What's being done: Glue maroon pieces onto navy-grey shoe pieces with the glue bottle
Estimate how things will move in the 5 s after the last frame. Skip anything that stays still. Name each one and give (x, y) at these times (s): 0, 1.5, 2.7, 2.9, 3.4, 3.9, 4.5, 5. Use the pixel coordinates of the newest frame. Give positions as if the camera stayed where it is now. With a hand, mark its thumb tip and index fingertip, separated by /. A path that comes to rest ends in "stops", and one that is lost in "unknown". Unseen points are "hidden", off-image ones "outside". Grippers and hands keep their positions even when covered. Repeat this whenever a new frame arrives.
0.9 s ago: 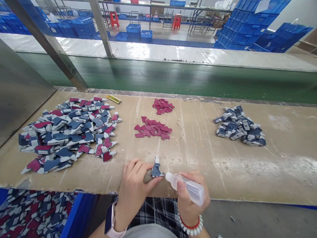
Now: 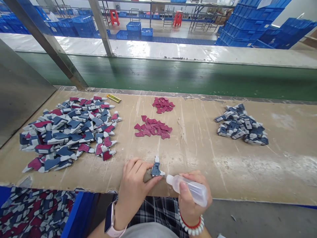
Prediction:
clear glue bottle: (189, 189) (195, 165) (214, 161) stops
maroon piece: (139, 135) (139, 135) (137, 143) (139, 147) (144, 161) (145, 161) (139, 165) (157, 169)
left hand: (158, 175)/(153, 168) (158, 175)/(152, 168) (138, 143)/(138, 145) (136, 155)/(139, 151) (142, 167)/(141, 151) (145, 165)/(144, 159) (140, 168)/(141, 162) (157, 171)/(163, 166)
right hand: (181, 180)/(183, 179) (199, 167)/(199, 160) (208, 169)/(232, 154) (218, 184)/(232, 181) (167, 179)/(166, 170) (167, 176)/(164, 173) stops

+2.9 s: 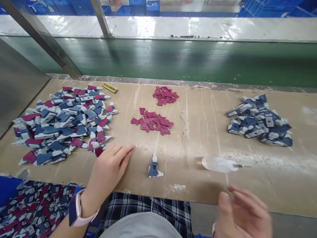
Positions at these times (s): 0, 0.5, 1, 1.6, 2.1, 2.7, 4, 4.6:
maroon piece: (134, 144) (139, 159) (139, 159) (133, 163) (151, 170) hidden (152, 167) (152, 167)
left hand: (130, 153)/(134, 148) (136, 166)/(135, 148) (140, 163)/(139, 157) (134, 167)/(136, 160) (152, 171)/(159, 166) (148, 175)/(158, 170) (145, 177)/(156, 176) (144, 178)/(156, 177)
right hand: (220, 191)/(237, 192) (162, 179)/(162, 170) (163, 177)/(160, 173) (162, 176)/(160, 173) (162, 175)/(159, 173) (162, 175)/(159, 172) (157, 170)/(153, 177) (156, 169)/(152, 175)

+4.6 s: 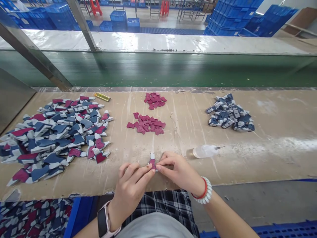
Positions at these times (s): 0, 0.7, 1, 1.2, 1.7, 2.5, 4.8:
navy-grey shoe piece: (153, 163) (152, 163) (153, 163) (153, 163) (152, 164) (152, 165) (84, 169)
maroon piece: (153, 163) (152, 163) (153, 164) (153, 163) (151, 164) (151, 165) (82, 170)
left hand: (147, 174)/(158, 172) (147, 174)/(156, 172) (148, 175)/(156, 172) (147, 175)/(156, 171) (148, 174)/(155, 172) (144, 172)/(145, 166) (122, 157)/(125, 154)
right hand: (156, 166)/(154, 172) (156, 166)/(155, 173) (157, 167)/(155, 175) (157, 167)/(156, 176) (155, 158)/(153, 162) (155, 161)/(155, 164) (222, 169)/(223, 167)

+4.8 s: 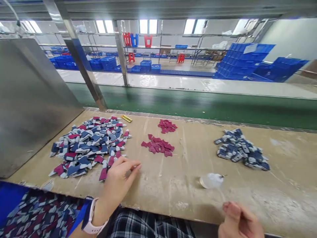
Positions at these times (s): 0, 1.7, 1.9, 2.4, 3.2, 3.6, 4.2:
clear glue bottle: (211, 180) (244, 188) (219, 181) (203, 185) (189, 194) (187, 194) (186, 196)
navy-grey shoe piece: hidden (184, 156) (156, 175) (158, 188) (163, 193) stops
left hand: (137, 167)/(140, 165) (190, 152)/(185, 154) (163, 178)/(156, 175) (158, 200)/(162, 180) (167, 203)/(166, 182) stops
right hand: (231, 202)/(234, 201) (226, 186)/(235, 177) (214, 183)/(214, 170) (205, 186)/(203, 178) (182, 191)/(189, 190) (179, 191)/(186, 190) (179, 193)/(185, 191)

